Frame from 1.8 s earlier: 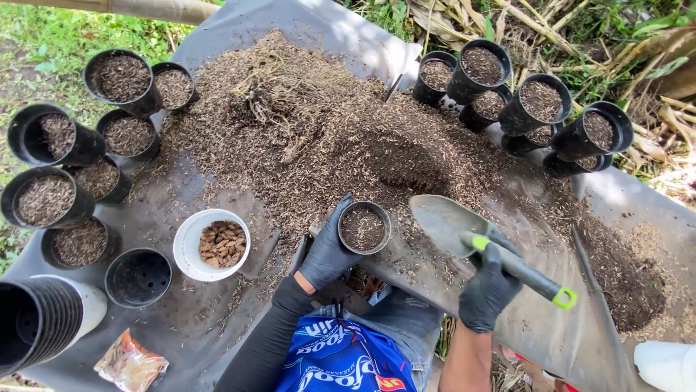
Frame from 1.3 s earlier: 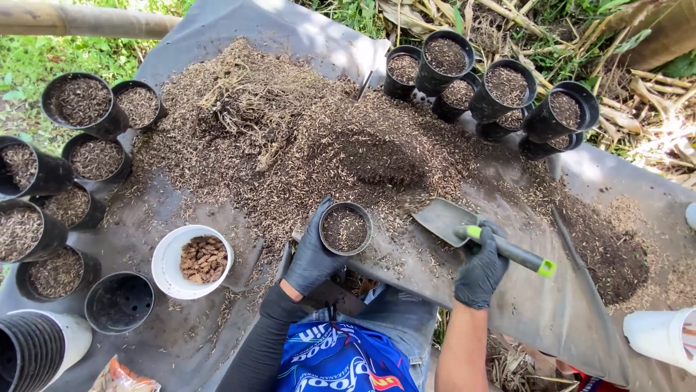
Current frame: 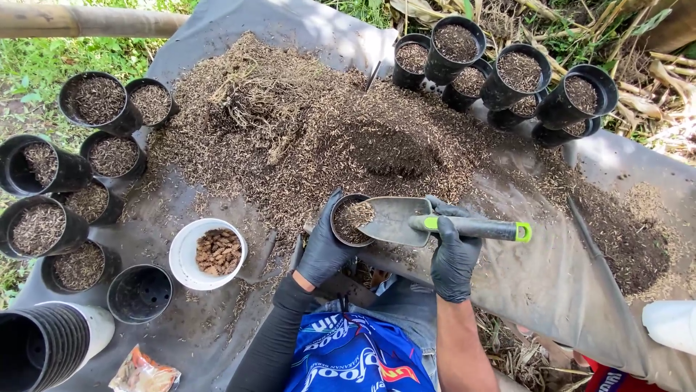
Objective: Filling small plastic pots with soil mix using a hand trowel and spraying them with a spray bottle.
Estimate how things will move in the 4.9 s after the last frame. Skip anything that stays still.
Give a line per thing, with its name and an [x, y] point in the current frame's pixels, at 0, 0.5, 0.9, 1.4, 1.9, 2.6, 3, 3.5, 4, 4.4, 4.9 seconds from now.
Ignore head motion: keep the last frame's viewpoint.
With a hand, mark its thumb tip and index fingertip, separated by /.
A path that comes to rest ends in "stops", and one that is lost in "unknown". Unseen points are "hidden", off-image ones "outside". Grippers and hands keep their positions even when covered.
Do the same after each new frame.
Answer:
hand trowel with grey and green handle: [433, 223] [454, 237] [504, 237] [498, 223] [510, 234] [473, 230] [444, 229] [450, 221] [465, 238] [458, 241] [445, 223]
right hand: [436, 210]/[446, 210] [452, 225]/[464, 225] [511, 223]/[520, 222] [506, 217]/[512, 213] [523, 229]/[521, 218] [490, 218]/[491, 215] [454, 219]/[459, 213] [458, 209]/[463, 201] [470, 227]/[476, 218] [462, 231]/[475, 218] [460, 227]/[459, 217]

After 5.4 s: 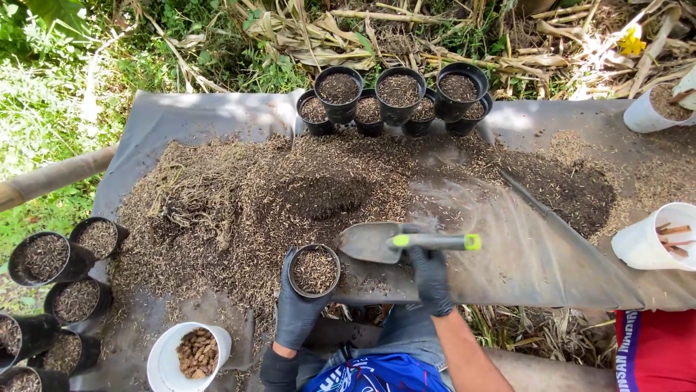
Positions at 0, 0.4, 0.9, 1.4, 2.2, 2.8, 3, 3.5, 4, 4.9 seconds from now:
hand trowel with grey and green handle: [403, 241] [462, 228] [432, 227] [420, 233] [377, 250] [394, 253] [384, 257] [393, 251] [367, 265] [362, 264]
small black plastic pot of soil mix: [314, 271] [314, 272] [314, 272] [311, 272] [309, 274] [308, 275] [303, 277] stops
left hand: [334, 291]/[291, 250] [334, 292]/[290, 251] [331, 290]/[290, 249] [329, 291]/[288, 253] [327, 291]/[288, 254] [328, 301]/[280, 255] [324, 306]/[278, 256] [318, 299]/[281, 259] stops
right hand: [407, 243]/[407, 228] [464, 230]/[468, 222] [440, 217]/[434, 212] [425, 227]/[421, 217] [380, 242]/[384, 232] [403, 247]/[401, 236] [393, 252]/[390, 239] [401, 247]/[400, 233] [374, 264]/[374, 246] [369, 263]/[367, 243]

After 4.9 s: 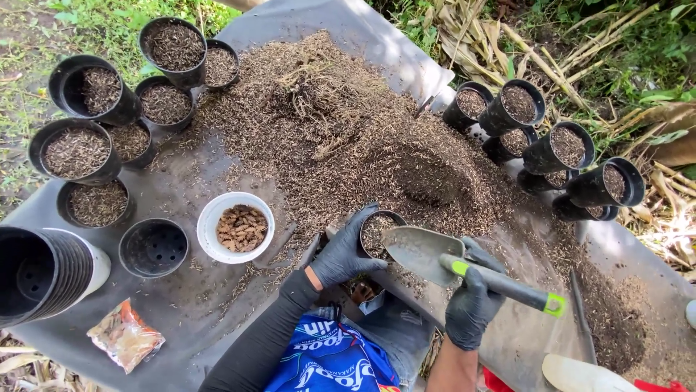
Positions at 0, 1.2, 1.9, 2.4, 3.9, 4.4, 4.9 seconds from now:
hand trowel with grey and green handle: [461, 269] [466, 262] [478, 271] [478, 273] [476, 268] [473, 269] [491, 279]
right hand: [473, 273]/[478, 255] [480, 262]/[479, 252] [494, 275]/[499, 263] [493, 277]/[498, 258] [493, 272]/[496, 258] [487, 272]/[492, 255] [506, 282]/[513, 267]

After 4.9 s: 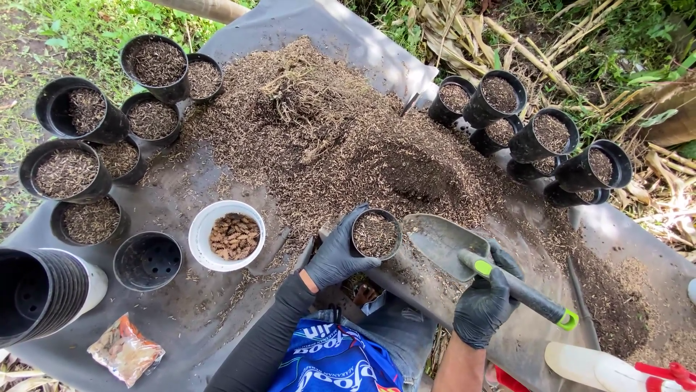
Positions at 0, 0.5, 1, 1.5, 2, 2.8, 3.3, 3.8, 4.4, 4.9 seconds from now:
hand trowel with grey and green handle: [482, 268] [456, 252] [434, 253] stops
white spray bottle with red nozzle: [607, 369] [607, 369] [607, 369] [620, 378] [584, 348] [508, 301] [512, 296] [524, 295] [560, 285] [634, 259]
right hand: [496, 270]/[502, 255] [468, 259]/[459, 249] [504, 312]/[502, 302] outside [629, 343]/[650, 337] [502, 279]/[523, 251] [511, 265]/[538, 236] [533, 255]/[570, 232] [564, 232]/[603, 209] [627, 187]/[689, 153]

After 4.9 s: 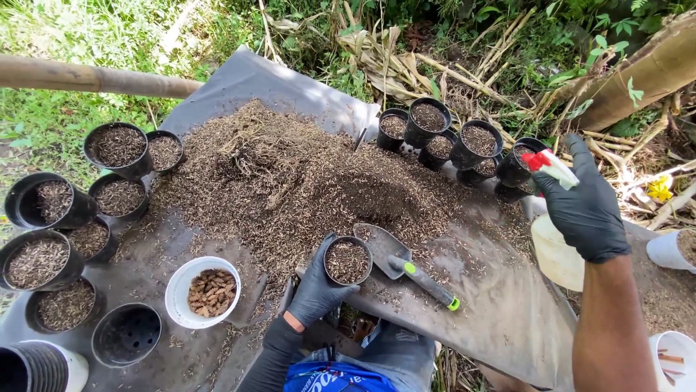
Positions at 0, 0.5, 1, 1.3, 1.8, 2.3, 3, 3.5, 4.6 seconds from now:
white spray bottle with red nozzle: [559, 231] [616, 252] [645, 271] [668, 272] [659, 266] [657, 273] [658, 282] [648, 287] [591, 270]
right hand: [532, 172]/[570, 135] [584, 186]/[625, 147] [617, 202]/[655, 166] [643, 206]/[686, 172] [640, 197]/[685, 169] [636, 204]/[689, 175] [638, 217]/[681, 198] [631, 224]/[676, 203] [569, 211]/[613, 177]

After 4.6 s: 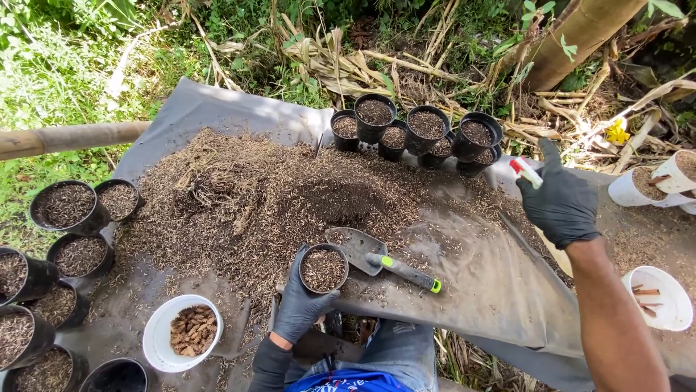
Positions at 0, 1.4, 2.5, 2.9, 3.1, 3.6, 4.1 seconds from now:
white spray bottle with red nozzle: [549, 229] [457, 239] [425, 227] [423, 227] [422, 226] [413, 229] [403, 219]
right hand: [516, 178]/[548, 138] [431, 191]/[465, 156] [403, 174]/[425, 156] [399, 176]/[417, 160] [395, 176]/[417, 155] [375, 196]/[409, 153] [381, 180]/[394, 166]

